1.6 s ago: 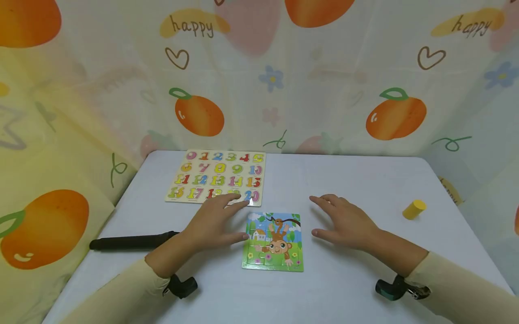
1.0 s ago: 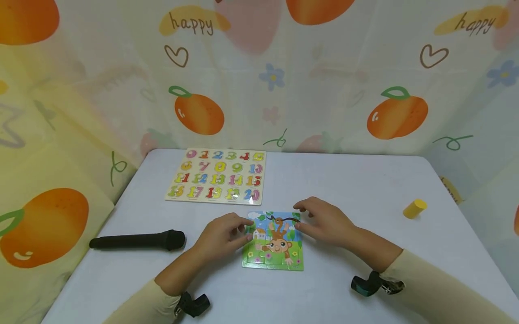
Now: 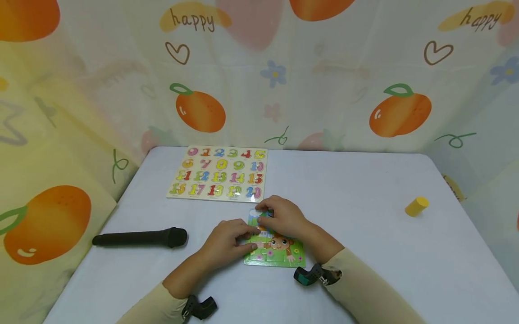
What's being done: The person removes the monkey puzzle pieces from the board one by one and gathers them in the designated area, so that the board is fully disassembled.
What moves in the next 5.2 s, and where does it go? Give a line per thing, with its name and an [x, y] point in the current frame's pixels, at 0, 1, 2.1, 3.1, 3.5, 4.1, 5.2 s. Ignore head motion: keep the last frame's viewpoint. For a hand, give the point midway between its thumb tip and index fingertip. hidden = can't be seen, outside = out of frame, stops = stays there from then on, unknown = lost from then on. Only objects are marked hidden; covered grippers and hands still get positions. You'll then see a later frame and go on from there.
jigsaw piece with cloud and leaves: [256, 219] [258, 218] [258, 218] [269, 212] [283, 210] [302, 209] [310, 215]
right hand: [253, 214] [257, 216] [253, 214] [261, 206] [274, 204] [295, 203] [302, 206]

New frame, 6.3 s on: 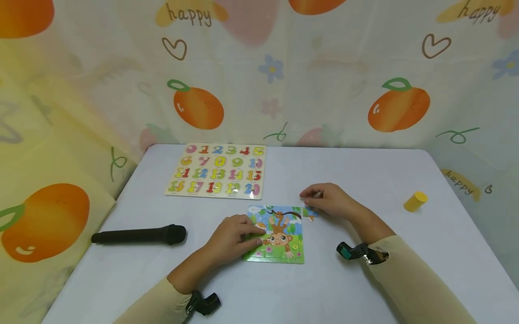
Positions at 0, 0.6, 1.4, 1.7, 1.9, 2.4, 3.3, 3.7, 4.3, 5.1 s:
left hand: [259, 238] [270, 237] stops
right hand: [297, 199] [283, 197] [261, 209] [261, 214] [262, 216] [266, 217] [267, 217] [266, 216] [266, 218] [264, 209]

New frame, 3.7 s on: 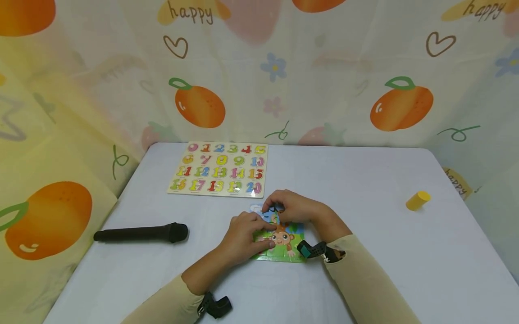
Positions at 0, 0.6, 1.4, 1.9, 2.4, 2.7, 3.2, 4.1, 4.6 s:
jigsaw piece with monkey tail: [273, 213] [272, 214] [276, 211] [290, 207] [310, 206] [319, 206] [330, 209] stops
right hand: [268, 215] [267, 217] [266, 208] [280, 202] [302, 200] [312, 201] [322, 203] stops

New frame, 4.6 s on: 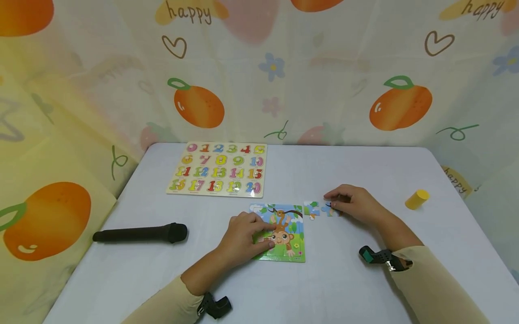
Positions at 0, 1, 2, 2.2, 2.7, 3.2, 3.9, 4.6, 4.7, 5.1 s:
jigsaw piece with curved branch: [294, 215] [294, 215] [291, 214] [291, 214] [291, 214] [290, 213] [293, 212] [326, 212] [332, 212] [343, 215]
left hand: [270, 236] [284, 238] stops
right hand: [323, 200] [293, 200] [282, 219] [283, 220] [283, 220] [280, 210] [282, 206] [314, 200] [320, 201] [332, 204]

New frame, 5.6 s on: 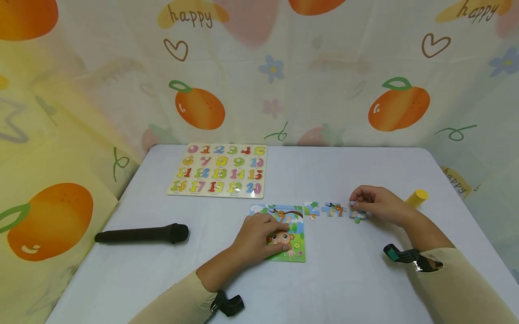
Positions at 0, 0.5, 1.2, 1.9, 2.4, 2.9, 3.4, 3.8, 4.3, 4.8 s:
left hand: [284, 238] [285, 238] [283, 238] [263, 231] [248, 233] stops
right hand: [346, 203] [346, 203] [348, 202] [332, 200] [299, 211] [264, 221] [256, 229] stops

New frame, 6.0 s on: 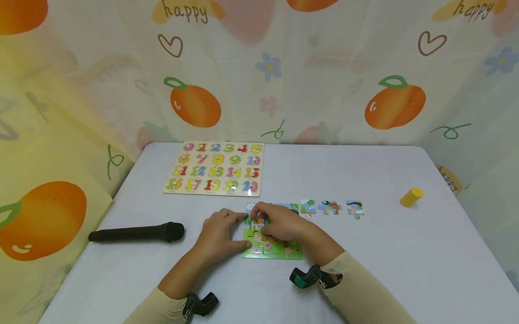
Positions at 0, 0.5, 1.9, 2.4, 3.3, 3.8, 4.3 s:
jigsaw piece with house: [257, 228] [257, 228] [295, 226] [308, 227] [309, 226] [309, 226] [305, 230]
right hand: [252, 224] [254, 222] [292, 221] [305, 221] [306, 221] [306, 219] [296, 220]

